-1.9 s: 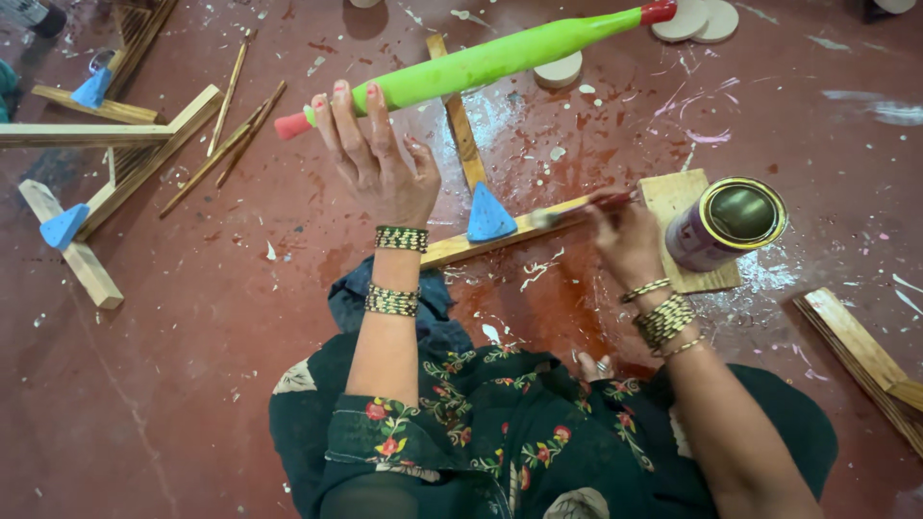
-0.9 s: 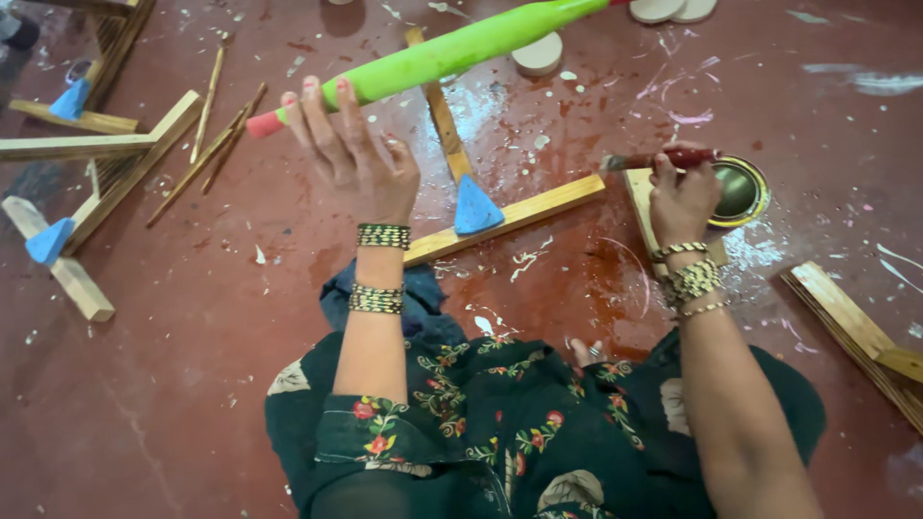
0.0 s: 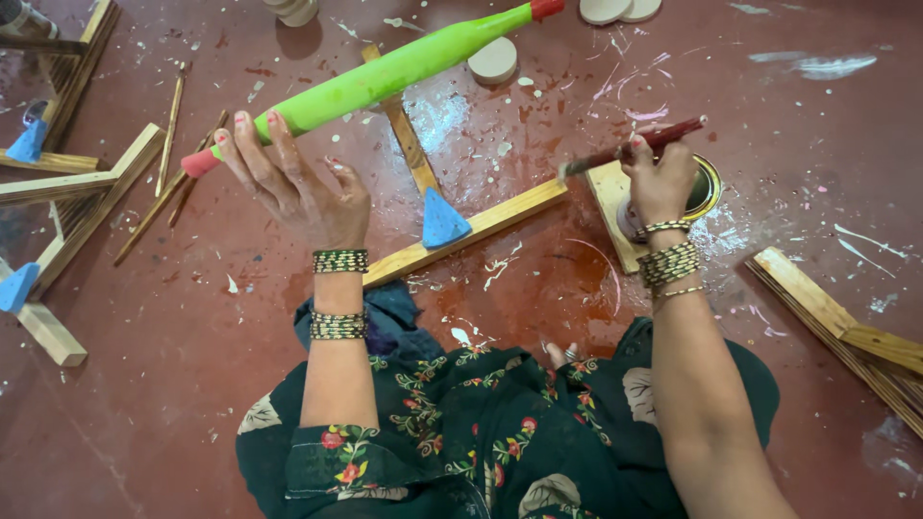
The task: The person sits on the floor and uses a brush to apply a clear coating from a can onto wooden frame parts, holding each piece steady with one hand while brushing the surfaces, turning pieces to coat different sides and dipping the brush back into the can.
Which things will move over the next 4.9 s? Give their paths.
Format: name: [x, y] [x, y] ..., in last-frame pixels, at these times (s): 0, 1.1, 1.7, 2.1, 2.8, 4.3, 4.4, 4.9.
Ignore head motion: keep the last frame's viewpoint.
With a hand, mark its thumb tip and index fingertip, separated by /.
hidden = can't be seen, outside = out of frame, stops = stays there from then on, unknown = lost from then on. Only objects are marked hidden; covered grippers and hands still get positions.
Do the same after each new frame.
wooden frame with green handlebar: [404, 130] [365, 119] [365, 107] [366, 111] [359, 126] [373, 122] [377, 123] [398, 109]
red-handled paintbrush: [632, 148] [398, 161] [374, 132] [393, 147] [429, 178] [543, 175] [574, 164] [568, 161]
left hand: [317, 164]/[271, 116] [333, 144]/[299, 123] [335, 150]/[304, 133] [331, 150]/[300, 129] [333, 145]/[300, 111] [335, 159]/[281, 108] [336, 167]/[277, 108] [336, 167]/[253, 112]
right hand: [631, 141]/[627, 144] [411, 192]/[384, 172] [352, 181]/[340, 161] [362, 201]/[348, 170] [425, 183]/[416, 172] [539, 173]/[545, 165] [570, 159]/[576, 155] [567, 153]/[570, 145]

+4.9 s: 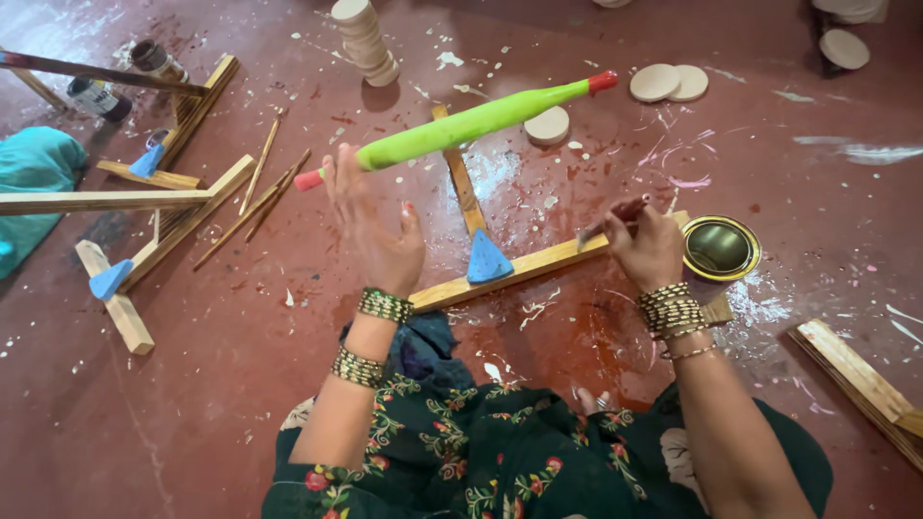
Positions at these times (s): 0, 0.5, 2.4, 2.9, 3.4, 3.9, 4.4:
wooden frame with green handlebar: [454, 159] [454, 159] hidden [483, 115] [452, 129] [413, 148] [392, 148]
red-handled paintbrush: [613, 219] [641, 200] [657, 193] [616, 202] [631, 195] [633, 195] [518, 186]
left hand: [408, 203]/[354, 152] [533, 141]/[506, 69] unknown
right hand: [612, 211]/[616, 205] [637, 197]/[642, 193] [655, 188]/[658, 183] [617, 198]/[619, 192] [630, 193]/[636, 186] [634, 195]/[635, 191] [527, 191]/[527, 180]

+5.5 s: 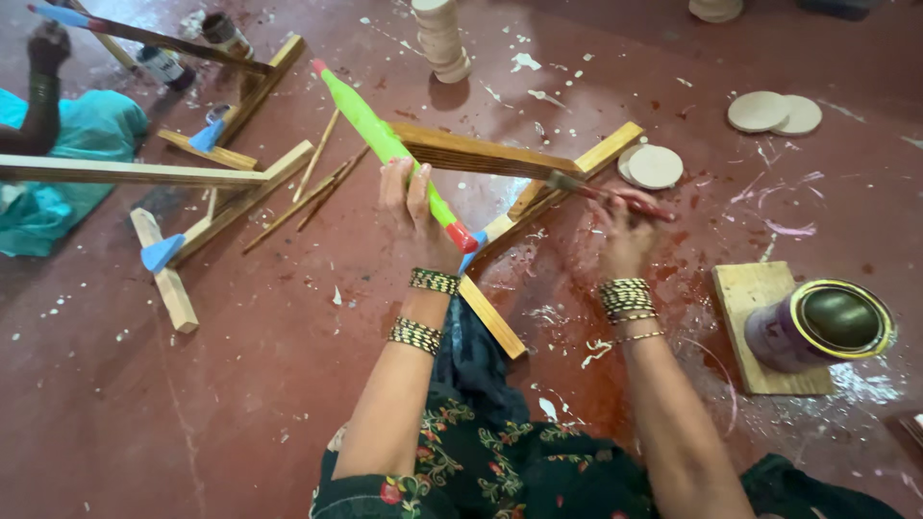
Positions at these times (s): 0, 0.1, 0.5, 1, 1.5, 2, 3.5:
red-handled paintbrush: [611, 196] [586, 183] [539, 139] [598, 161] [634, 183] [534, 252] [624, 236]
left hand: [433, 190]/[425, 166] [433, 190]/[425, 165] [431, 189]/[423, 163] [442, 193]/[422, 169] [439, 193]/[423, 176] [438, 193]/[420, 172] [441, 190]/[438, 140]
right hand: [615, 195]/[617, 191] [590, 191]/[590, 184] [565, 135]/[563, 123] [632, 152]/[628, 152] [640, 172]/[649, 167] [536, 252]/[542, 244] [626, 236]/[624, 234]

